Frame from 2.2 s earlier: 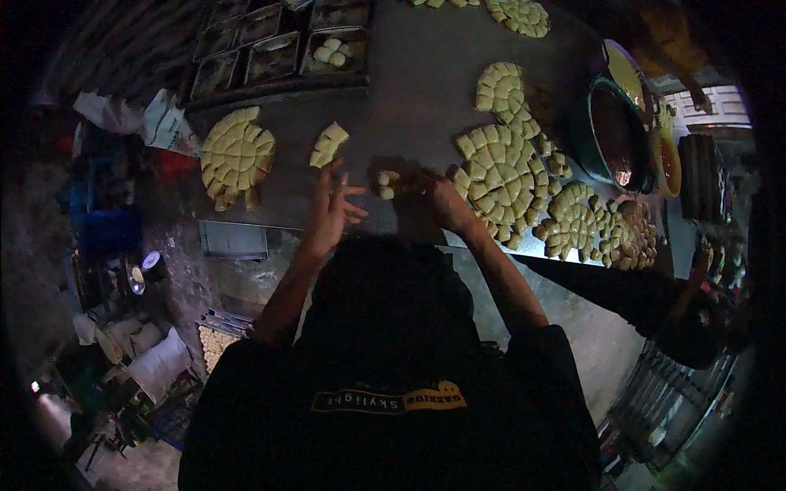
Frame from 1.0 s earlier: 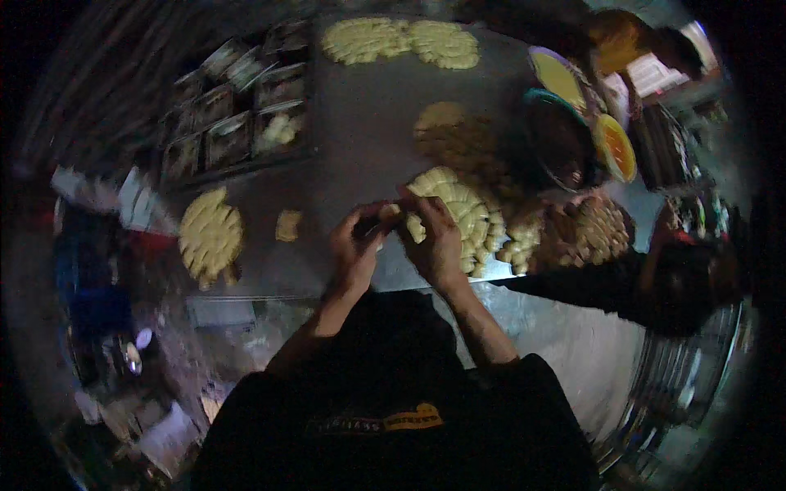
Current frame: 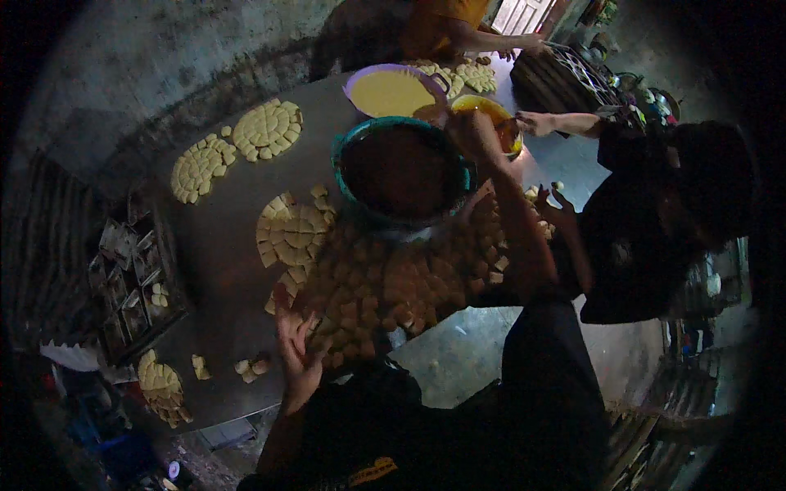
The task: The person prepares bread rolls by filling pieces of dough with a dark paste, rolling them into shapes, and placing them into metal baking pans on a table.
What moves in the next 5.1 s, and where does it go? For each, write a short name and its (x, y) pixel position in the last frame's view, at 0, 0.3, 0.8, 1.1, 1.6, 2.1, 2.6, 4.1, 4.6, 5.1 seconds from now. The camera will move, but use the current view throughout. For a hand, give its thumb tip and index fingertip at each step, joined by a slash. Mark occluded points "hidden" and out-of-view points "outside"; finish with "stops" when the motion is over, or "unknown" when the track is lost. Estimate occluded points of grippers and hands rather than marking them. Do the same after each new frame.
dough piece with yellow filling: (298, 322) (279, 341) (253, 368) (240, 381) (220, 379) (233, 396) (262, 384) (261, 362) (216, 353) (133, 327)
bunch of shaped dough rolls: (252, 367) (252, 367) (252, 367) (252, 367) (252, 367) (252, 367) (252, 367) (255, 367) (213, 352) (132, 328)
left hand: (321, 345)/(278, 307) (263, 367)/(237, 346) (230, 384)/(217, 358) (239, 385)/(230, 363) (232, 380)/(231, 365) (241, 378)/(241, 365) (272, 381)/(270, 371) (207, 406)/(202, 392) (190, 422)/(188, 408) (183, 433)/(179, 419)
right hand: (440, 134)/(442, 131) (464, 114)/(469, 112) (456, 114)/(460, 113) (402, 126)/(404, 125) (231, 370)/(227, 362) (258, 393)/(239, 387) (290, 379)/(276, 369) (265, 355)/(258, 344) (210, 346)/(210, 329) (132, 318)/(124, 310)

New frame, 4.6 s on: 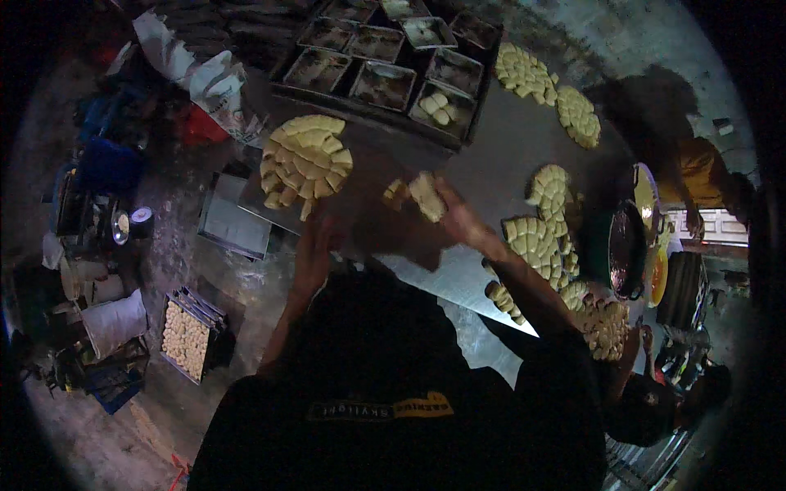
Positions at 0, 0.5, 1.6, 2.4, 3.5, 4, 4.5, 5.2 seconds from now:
dough piece with yellow filling: (431, 200) (381, 86) (394, 93) stops
dough piece with dark filling: (399, 188) (399, 188) (546, 259) (557, 303) (511, 256) (493, 253) (535, 284) (535, 291)
bunch of shaped dough rolls: (425, 194) (373, 84) (384, 86) stops
left hand: (324, 222)/(322, 204) (299, 224)/(300, 204) (527, 267)/(528, 254) (564, 307)/(562, 253) (497, 256)/(501, 237) (483, 246)/(485, 234) (525, 286)/(527, 276) (523, 300)/(528, 281)
right hand: (432, 189)/(429, 172) (385, 79)/(382, 63) (535, 275)/(550, 261) (600, 276)/(594, 270) (533, 248)/(522, 240) (505, 276)/(506, 253) (537, 294)/(537, 283) (530, 299)/(533, 286)

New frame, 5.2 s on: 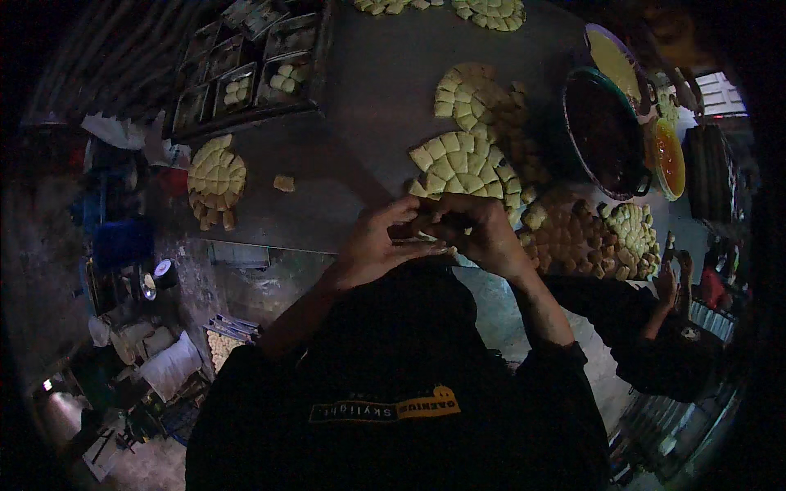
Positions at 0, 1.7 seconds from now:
square dough piece: (284, 183) (358, 181)
left hand: (428, 239)/(432, 213) (345, 188)/(346, 161)
right hand: (435, 235)/(432, 219) (367, 194)/(362, 170)

